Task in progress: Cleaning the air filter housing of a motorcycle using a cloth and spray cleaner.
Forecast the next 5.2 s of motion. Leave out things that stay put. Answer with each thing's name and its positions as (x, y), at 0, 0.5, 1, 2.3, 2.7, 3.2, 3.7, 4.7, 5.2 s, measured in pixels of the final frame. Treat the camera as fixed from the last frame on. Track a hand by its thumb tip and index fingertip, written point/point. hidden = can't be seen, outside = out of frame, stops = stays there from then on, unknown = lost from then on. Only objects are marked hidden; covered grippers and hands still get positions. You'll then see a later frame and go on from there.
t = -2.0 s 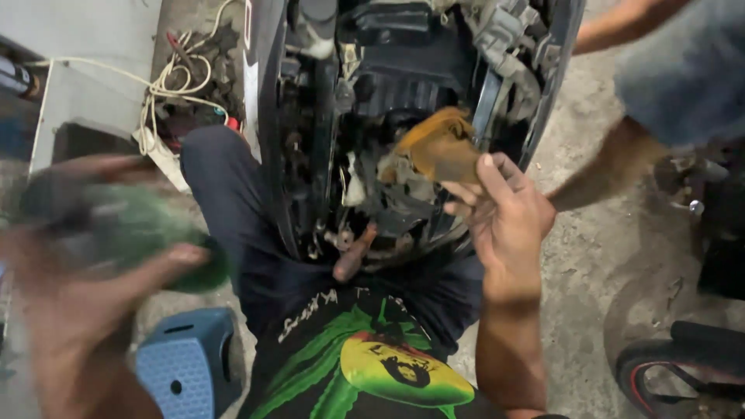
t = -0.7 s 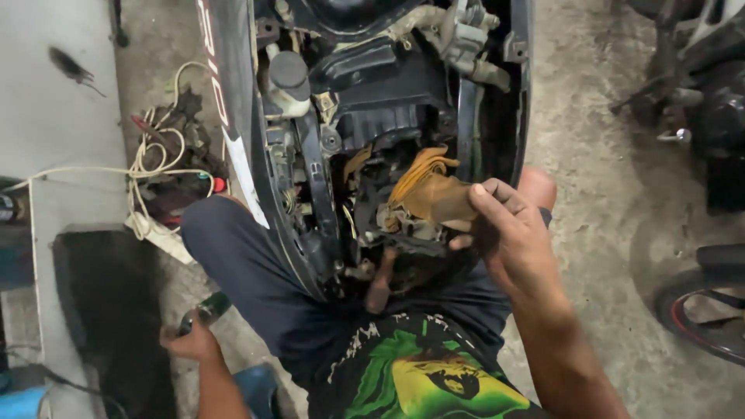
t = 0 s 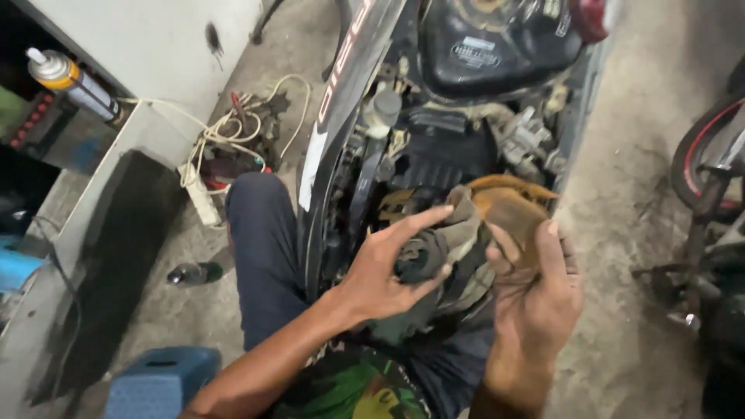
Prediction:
orange and dark grey rag: (471, 233) (463, 209) (463, 225) (520, 118) (530, 107) (520, 115) (453, 156) (494, 139) (419, 158)
left hand: (448, 269)/(448, 210) (451, 262)/(457, 152) (470, 191)/(472, 175) (526, 99)/(487, 125) (546, 102)/(497, 126) (532, 111)/(488, 129) (462, 150)/(438, 161) (510, 128)/(463, 145) (431, 149)/(428, 149)
right hand: (542, 229)/(527, 217) (529, 199)/(521, 205) (507, 234)/(534, 182) (560, 80)/(587, 78) (570, 80)/(580, 83) (569, 81)/(582, 78) (478, 90)/(497, 90) (579, 62)/(583, 70) (452, 91)/(473, 104)

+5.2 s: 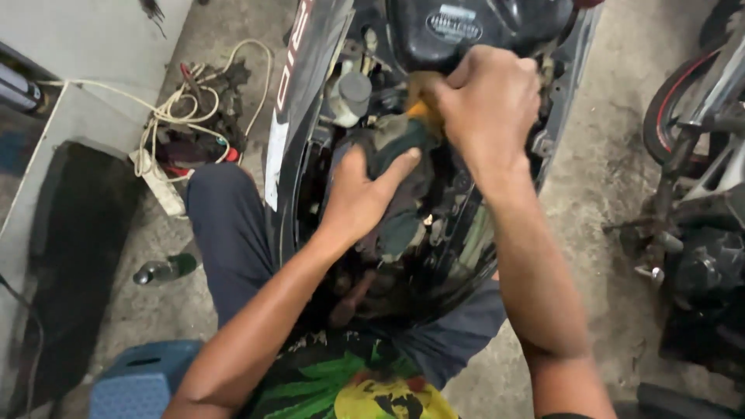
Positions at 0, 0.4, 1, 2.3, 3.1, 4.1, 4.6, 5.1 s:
orange and dark grey rag: (402, 157) (406, 159) (392, 155) (447, 152) (464, 61) (499, 56) (455, 57) (459, 31)
left hand: (416, 152)/(411, 148) (421, 152)/(421, 146) (404, 139)/(407, 125) (445, 117)/(459, 125) (444, 10)/(409, 71) (495, 38)/(467, 23) outside/(425, 40) outside
right hand: (434, 77)/(459, 92) (439, 75)/(458, 93) (393, 57)/(418, 55) (527, 48)/(533, 30) outside outside outside outside

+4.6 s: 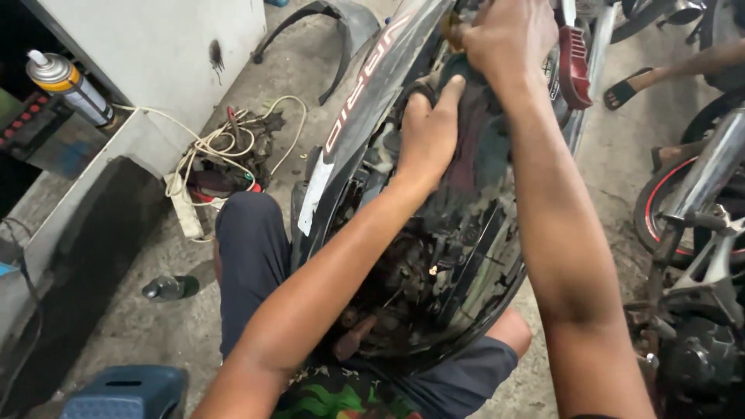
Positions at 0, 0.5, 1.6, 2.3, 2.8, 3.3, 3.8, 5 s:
orange and dark grey rag: (475, 128) (479, 110) (482, 126) (518, 148) (547, 153) (544, 162) (540, 151) (529, 188)
left hand: (458, 81)/(455, 113) (468, 45)/(471, 74) (486, 80)/(475, 81) (530, 95)/(515, 114) (566, 126)/(548, 137) (568, 123)/(549, 113) (554, 92)/(538, 97) (551, 148)/(542, 158)
right hand: (468, 34)/(486, 31) (448, 21)/(482, 11) (478, 15)/(503, 24) (498, 20)/(532, 17) (556, 27)/(585, 32) (546, 58)/(563, 49) (544, 1)/(545, 7) (530, 97)/(522, 88)

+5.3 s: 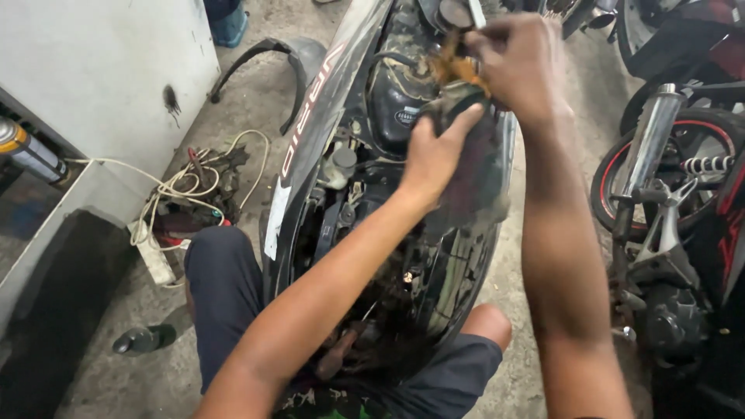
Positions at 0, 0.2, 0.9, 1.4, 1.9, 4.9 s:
orange and dark grey rag: (471, 151) (428, 154) (388, 158) (430, 224) (417, 176) (423, 54)
red-handled wire brush: (477, 16) (477, 16) (399, 327) (398, 364) stops
left hand: (473, 110)/(470, 112) (435, 135)/(431, 128) (378, 151)/(378, 131) (425, 197)/(435, 183) (418, 148)/(428, 139) outside
right hand: (484, 40)/(473, 42) (474, 65)/(503, 81) (412, 363)/(420, 349) (538, 192)/(499, 172) (487, 139)/(489, 126) (483, 7)/(497, 21)

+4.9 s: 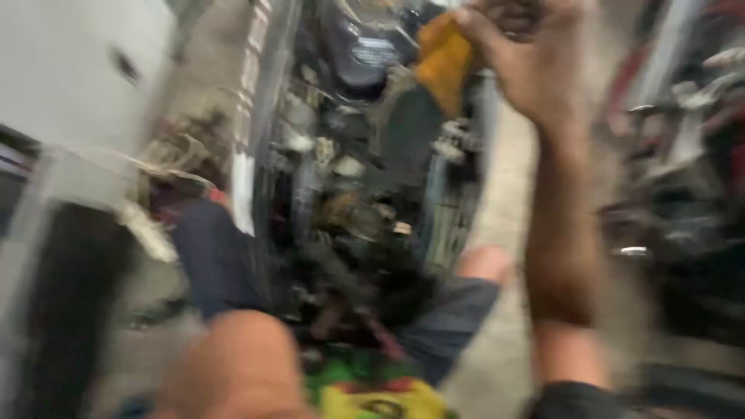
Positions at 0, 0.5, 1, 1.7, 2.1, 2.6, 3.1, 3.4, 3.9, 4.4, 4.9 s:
orange and dark grey rag: (421, 105) (498, 196) (492, 201) (463, 138) (466, 138) (459, 158) (507, 173) (476, 211) (443, 215) (459, 218) (440, 211)
left hand: (360, 27)/outside outside unknown
right hand: (469, 46)/(488, 55) (516, 113)/(523, 109) (512, 117)/(527, 106) (477, 75)/(497, 79) (480, 83)/(491, 85) (470, 77)/(476, 76) (522, 102)/(528, 102) (473, 125)/(482, 117) (407, 127)/(420, 114) (429, 147)/(447, 131) (424, 127)/(440, 118)

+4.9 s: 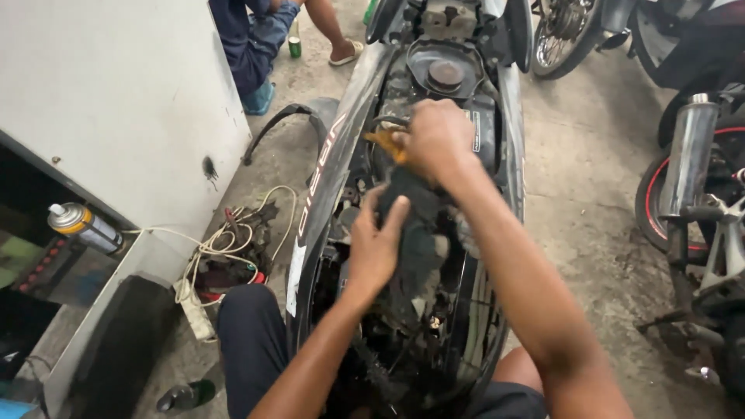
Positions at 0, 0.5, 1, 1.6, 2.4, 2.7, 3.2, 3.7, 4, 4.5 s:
orange and dark grey rag: (410, 221) (435, 222) (425, 379) (392, 326) (393, 295) (384, 312) (398, 320) (429, 325) (435, 337) (409, 333)
left hand: (405, 199)/(394, 183) (439, 228)/(415, 206) (424, 372)/(425, 345) (391, 304)/(385, 287) (389, 286)/(380, 271) (380, 301)/(375, 286) (393, 308)/(394, 299) (428, 353)/(424, 326) (436, 378)/(417, 333) (407, 325)/(408, 330)
right hand: (403, 142)/(419, 137) (416, 145)/(438, 151) (455, 353)/(471, 345) (404, 248)/(415, 250) (402, 222)/(414, 230) (404, 248)/(408, 253) (423, 248)/(429, 268) (454, 310)/(454, 305) (472, 314)/(463, 317) (444, 326)/(442, 334)

